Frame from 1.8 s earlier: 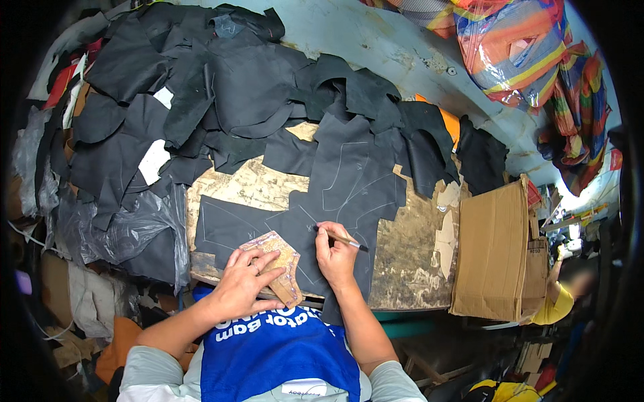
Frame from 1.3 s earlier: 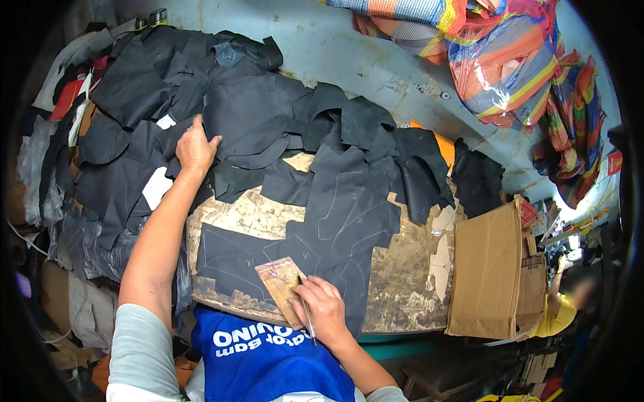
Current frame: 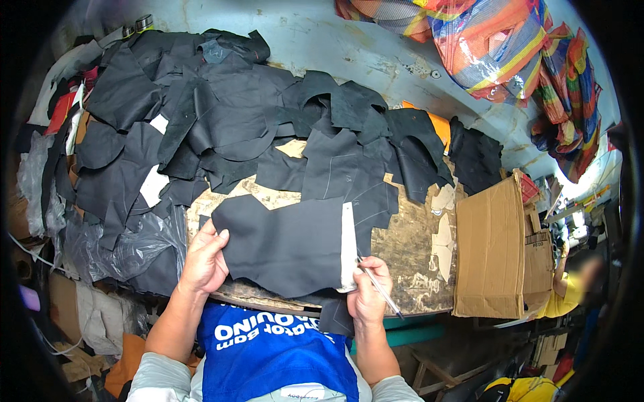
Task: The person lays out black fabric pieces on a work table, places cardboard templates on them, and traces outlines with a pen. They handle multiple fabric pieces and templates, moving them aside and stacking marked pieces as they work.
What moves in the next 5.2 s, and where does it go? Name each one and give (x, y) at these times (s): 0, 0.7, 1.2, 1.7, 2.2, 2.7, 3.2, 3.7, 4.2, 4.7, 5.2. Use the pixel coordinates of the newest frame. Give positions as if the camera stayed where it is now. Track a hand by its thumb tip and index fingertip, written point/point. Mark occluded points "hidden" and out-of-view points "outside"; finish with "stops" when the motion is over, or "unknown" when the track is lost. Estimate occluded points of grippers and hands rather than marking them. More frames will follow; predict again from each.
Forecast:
marking pen: (380, 288) (410, 292) (413, 273) (405, 277) (408, 276) (402, 275) (391, 272) (353, 260) (397, 255) (337, 296) (344, 284)
cardboard template: (348, 246) (373, 240) (382, 232) (378, 234) (390, 235) (409, 246) (409, 246) (409, 246) (388, 235) (316, 261) (287, 273)
wide notched black fabric piece: (281, 244) (295, 258) (262, 250) (168, 213) stops
stepped black fabric piece: hidden hidden hidden (181, 99) (184, 92) (323, 227) (313, 257) (306, 255) (308, 252) (303, 243) (303, 243)
left hand: (227, 232)/(234, 212) (243, 243)/(249, 225) (205, 230)/(220, 217) (192, 141)/(183, 122) (210, 120)/(206, 118) (281, 198)/(273, 185) (244, 277)/(275, 206) (241, 280)/(251, 250) (238, 273)/(242, 254) (290, 278)/(292, 263) (313, 347)/(313, 332)
right hand: (354, 271)/(363, 262) (392, 267)/(400, 262) (404, 253)/(409, 251) (400, 256)/(403, 255) (404, 258)/(408, 254) (403, 242)/(349, 217) (346, 263)/(353, 210) (340, 261)/(359, 225) (385, 254)/(410, 239) (318, 276)/(333, 255) (331, 270)/(342, 268)

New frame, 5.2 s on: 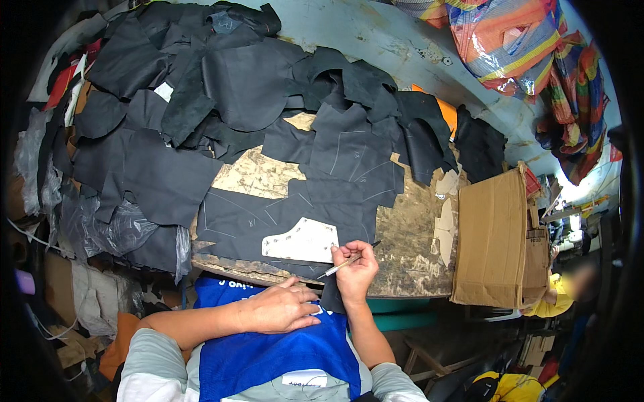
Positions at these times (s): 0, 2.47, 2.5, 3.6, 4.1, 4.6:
marking pen: (347, 262) (360, 234) (361, 239) (378, 259) (357, 240) (309, 274)
cardboard template: (303, 241) (307, 244) (307, 244) (316, 243) (303, 260) (279, 259)
left hand: (314, 326)/(314, 310) (316, 310)/(313, 264) (316, 309)/(313, 263) (299, 274)/(308, 240) (291, 283)/(293, 260) (233, 101)/(205, 110)
right hand: (334, 247)/(345, 245) (343, 228)/(344, 234) (343, 231)/(344, 236) (352, 247)/(351, 249) (336, 228)/(335, 229) (291, 283)/(298, 261)

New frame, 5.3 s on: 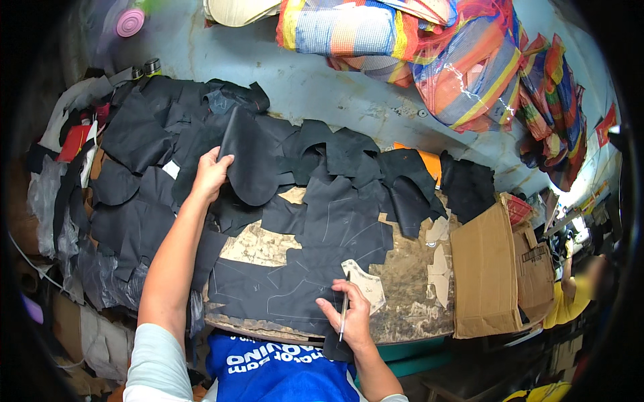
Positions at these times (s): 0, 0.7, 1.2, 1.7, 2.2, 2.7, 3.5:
marking pen: (344, 308) (378, 302) (384, 287) (367, 313) (341, 301) (372, 314) (384, 321)
rounded black fabric piece: (252, 157) (272, 268) (204, 204) (131, 165) stops
pointed black fabric piece: (197, 156) (197, 156) (201, 155) (203, 155) (237, 196) (295, 287) (298, 289)
left hand: (231, 160)/(229, 150) (202, 252)/(215, 226) (151, 194)/(144, 170) (195, 192)/(180, 167) (186, 147)/(195, 168) (211, 245)/(263, 269) (248, 278)/(252, 256)
right hand: (317, 303)/(334, 287) (334, 290)/(344, 251) (345, 274)/(354, 255) (340, 294)/(346, 284) (315, 296)/(322, 267) (334, 297)/(337, 268) (349, 297)/(355, 276)

